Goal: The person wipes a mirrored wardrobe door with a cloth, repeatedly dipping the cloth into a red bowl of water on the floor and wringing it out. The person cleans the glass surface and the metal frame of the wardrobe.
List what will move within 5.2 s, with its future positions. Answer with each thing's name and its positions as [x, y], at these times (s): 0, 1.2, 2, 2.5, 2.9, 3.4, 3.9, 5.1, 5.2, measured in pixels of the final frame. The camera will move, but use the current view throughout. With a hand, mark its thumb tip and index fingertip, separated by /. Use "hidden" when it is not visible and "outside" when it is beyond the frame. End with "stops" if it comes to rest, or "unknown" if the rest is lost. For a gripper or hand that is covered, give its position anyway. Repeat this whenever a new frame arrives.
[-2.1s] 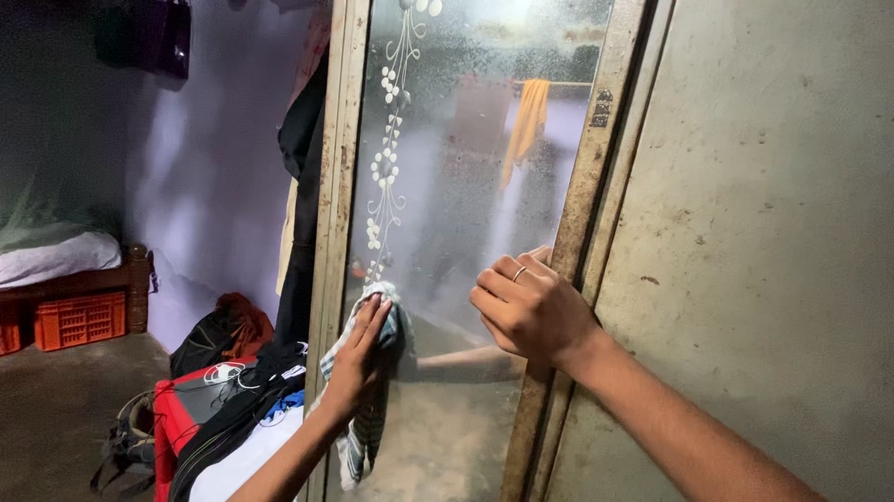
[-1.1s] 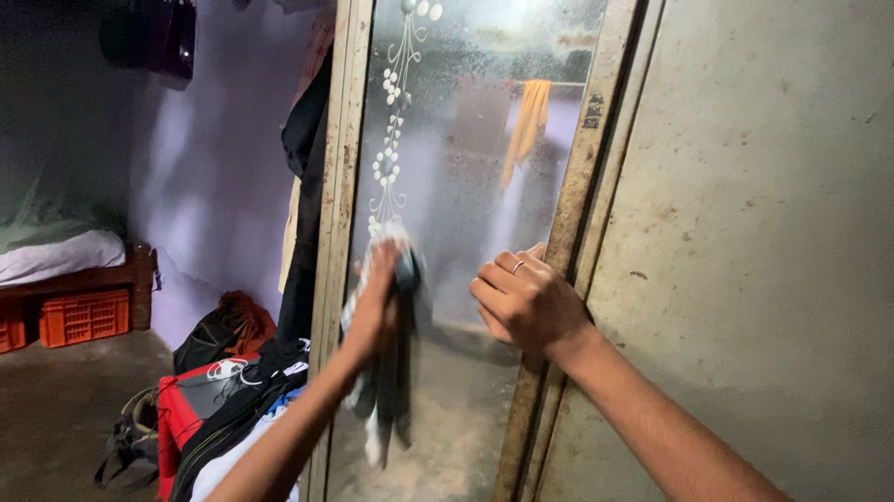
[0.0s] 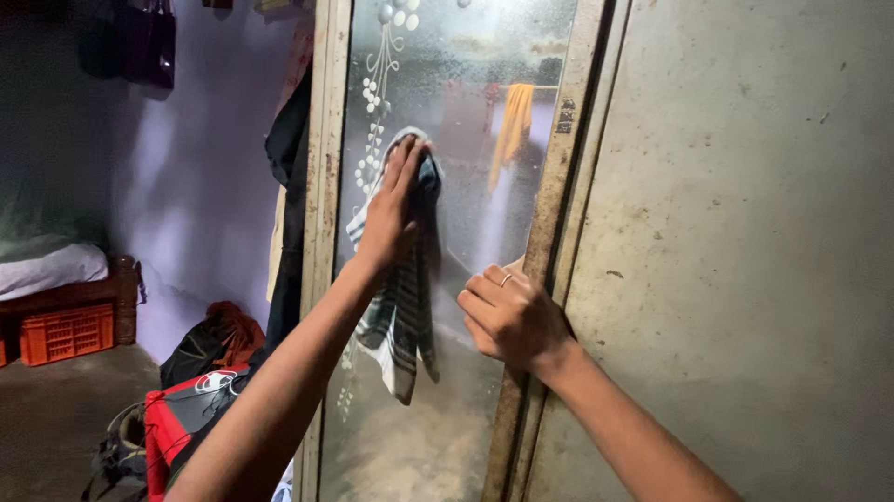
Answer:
blue and white striped cloth: [394, 251] [404, 364] [402, 290] [366, 322] [409, 245] [398, 324] [416, 240] [434, 381] [442, 380]
left hand: [411, 211]/[420, 147] [436, 349]/[477, 329] [441, 249]/[462, 221] [368, 284]/[364, 226] [435, 190]/[447, 141] [418, 300]/[431, 262] [443, 194]/[461, 132] [441, 300]/[456, 286] [442, 322]/[444, 295]
right hand: [471, 310]/[470, 303] [519, 277]/[518, 275] [531, 288]/[527, 284] [527, 291]/[525, 290] [525, 293]/[522, 293] [520, 297]/[517, 296] [523, 300]/[521, 299] [486, 309]/[485, 297] [499, 302]/[495, 295]

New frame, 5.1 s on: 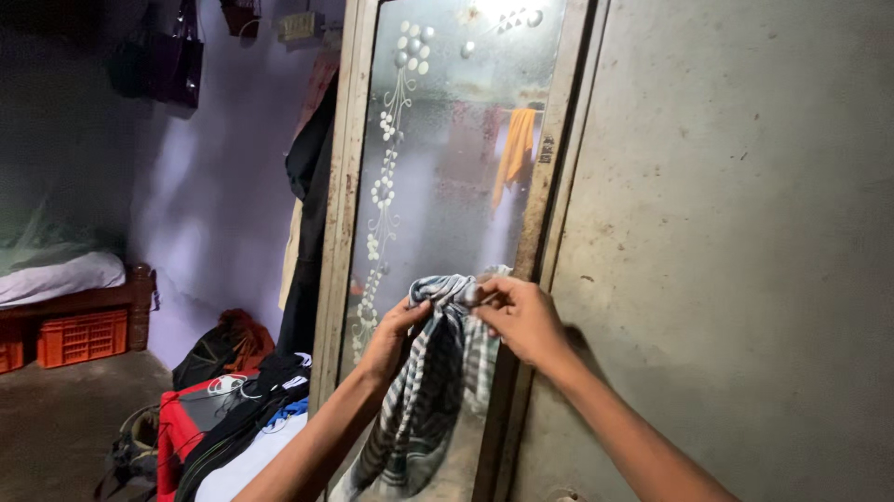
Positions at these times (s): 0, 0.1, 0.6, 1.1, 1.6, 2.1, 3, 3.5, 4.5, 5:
blue and white striped cloth: [423, 376] [431, 376] [437, 367] [376, 360] [359, 325] [375, 240] [408, 237] [373, 265] [422, 230] [443, 285]
left hand: [431, 300]/[447, 287] [430, 320]/[436, 296] [434, 316]/[417, 276] [379, 310]/[368, 294] [377, 311]/[372, 282] [400, 218]/[409, 190] [442, 226]/[438, 199] [390, 222]/[392, 180] [460, 180]/[474, 139] [488, 266]/[508, 226]
right hand: [474, 309]/[474, 299] [487, 303]/[484, 297] [463, 280]/[461, 270] [456, 284]/[445, 265] [458, 283]/[453, 269] [463, 271]/[456, 256] [466, 269]/[460, 255] [486, 269]/[477, 264] [523, 250]/[519, 242] [525, 254]/[521, 250]

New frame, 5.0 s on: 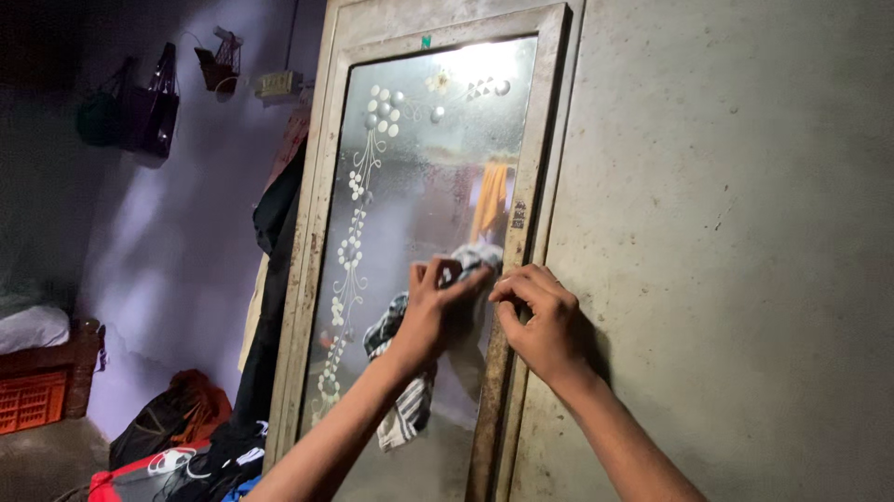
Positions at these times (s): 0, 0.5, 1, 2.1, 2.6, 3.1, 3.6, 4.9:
blue and white striped cloth: [419, 332] [420, 397] [414, 441] outside outside outside [307, 477] [336, 425]
left hand: [467, 310]/[486, 269] [441, 418]/[470, 382] [430, 462]/[457, 434] outside/[411, 454] [291, 467]/[268, 445] [328, 473]/[310, 430] outside/[321, 442] [333, 451]/[351, 403]
right hand: [503, 298]/[500, 295] [508, 301]/[497, 298] [495, 359]/[489, 358] [437, 485]/[444, 469] [426, 421]/[423, 410] [414, 430]/[409, 417] [415, 428]/[412, 415] [415, 437]/[414, 426]

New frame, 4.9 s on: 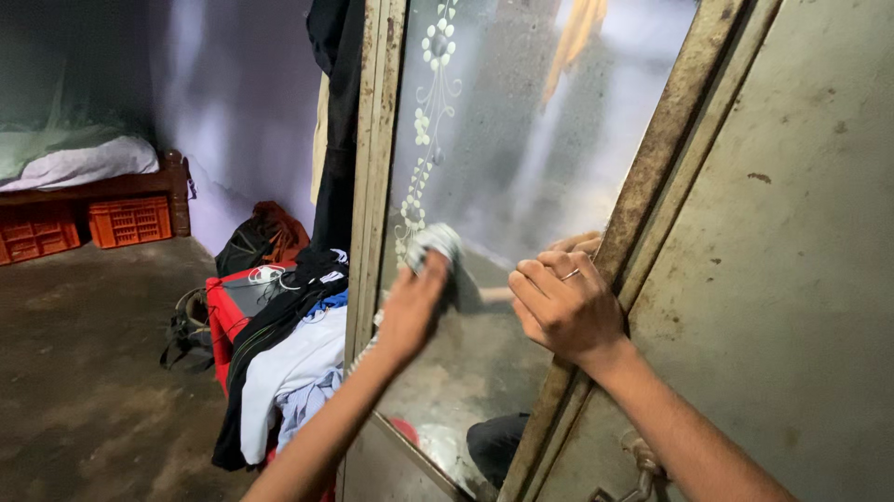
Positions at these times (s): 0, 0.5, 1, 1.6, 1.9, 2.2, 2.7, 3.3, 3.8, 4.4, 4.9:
blue and white striped cloth: [423, 279] [401, 319] [397, 338] [464, 347] [439, 317] [484, 292] [465, 280] [474, 370] [514, 337] [536, 290] [499, 374]
left hand: [420, 302]/[438, 260] [407, 295]/[421, 263] [397, 324]/[410, 289] [454, 377]/[485, 355] [436, 311]/[455, 275] [475, 311]/[502, 286] [462, 269]/[476, 239] [476, 372]/[501, 354] [507, 366]/[547, 348] [547, 281]/[584, 248] [501, 372]/[541, 357]
right hand: [519, 291]/[519, 280] [523, 296]/[520, 280] [535, 276]/[538, 268] [561, 266]/[560, 252] [560, 272]/[559, 260] [569, 276]/[563, 262] [605, 278]/[602, 270] [613, 282]/[612, 270] [613, 283]/[610, 273] [619, 300]/[617, 292] [619, 301]/[618, 293]

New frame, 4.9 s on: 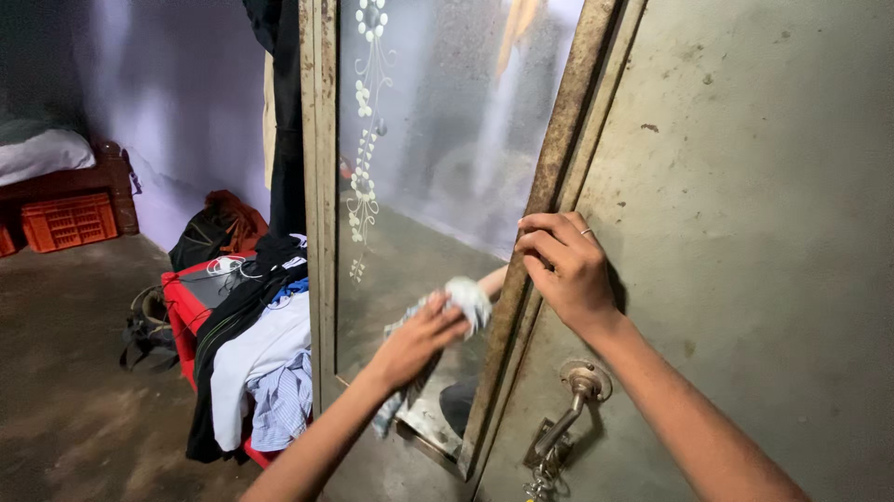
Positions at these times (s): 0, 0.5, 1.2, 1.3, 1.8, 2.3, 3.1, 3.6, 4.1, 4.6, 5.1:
blue and white striped cloth: [436, 335] [446, 342] [443, 423] [441, 429] [415, 407] [336, 412] [372, 400] [355, 360] [332, 258] [340, 360] [332, 390]
left hand: [439, 333]/[474, 314] [447, 357]/[476, 337] [443, 397]/[455, 357] [445, 390]/[454, 360] [360, 373]/[349, 344] [313, 353]/[298, 334] [362, 381]/[346, 338] [378, 368]/[362, 333] [348, 267]/[329, 228] [347, 323]/[318, 296] [352, 384]/[321, 364]
right hand: [529, 252]/[526, 244] [533, 258]/[529, 252] [471, 359]/[478, 333] [457, 374]/[473, 334] [433, 378]/[438, 359] [420, 365]/[420, 341] [447, 331]/[439, 324] stops

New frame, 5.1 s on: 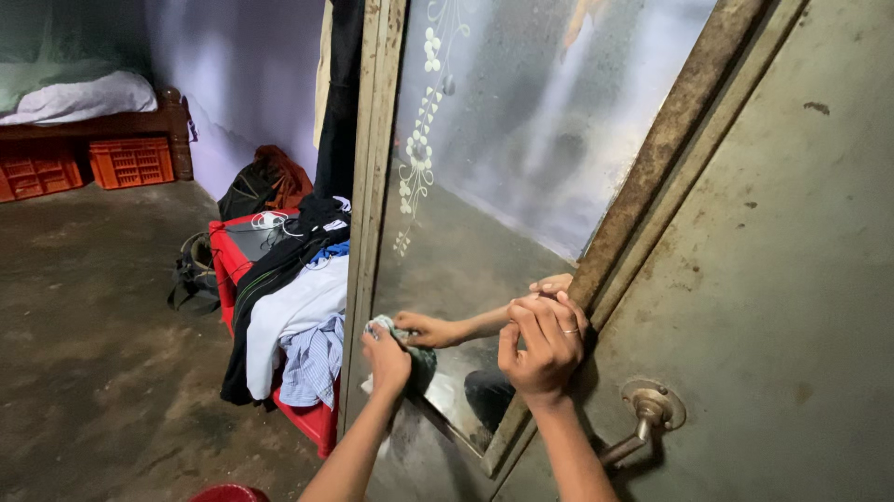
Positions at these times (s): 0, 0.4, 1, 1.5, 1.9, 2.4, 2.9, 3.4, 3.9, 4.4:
blue and white striped cloth: [383, 351] [367, 341] [401, 336] [397, 300] [425, 337] [406, 273] [429, 310] [434, 286] [434, 227] [476, 313]
left hand: [402, 349]/[374, 325] [374, 291]/[362, 265] [398, 351]/[411, 307] [424, 309]/[440, 284] [400, 301]/[414, 266] [431, 291]/[452, 255] [414, 274]/[428, 244] [458, 305]/[486, 283] [436, 173]/[446, 133] [469, 318]/[484, 301]
right hand: [518, 316]/[512, 306] [521, 318]/[512, 312] [519, 313]/[513, 306] [521, 312]/[513, 307] [520, 311]/[512, 306] [518, 308]/[510, 301] [518, 311]/[511, 304] [519, 313]/[513, 308] [575, 261]/[570, 247] [567, 269]/[570, 258]

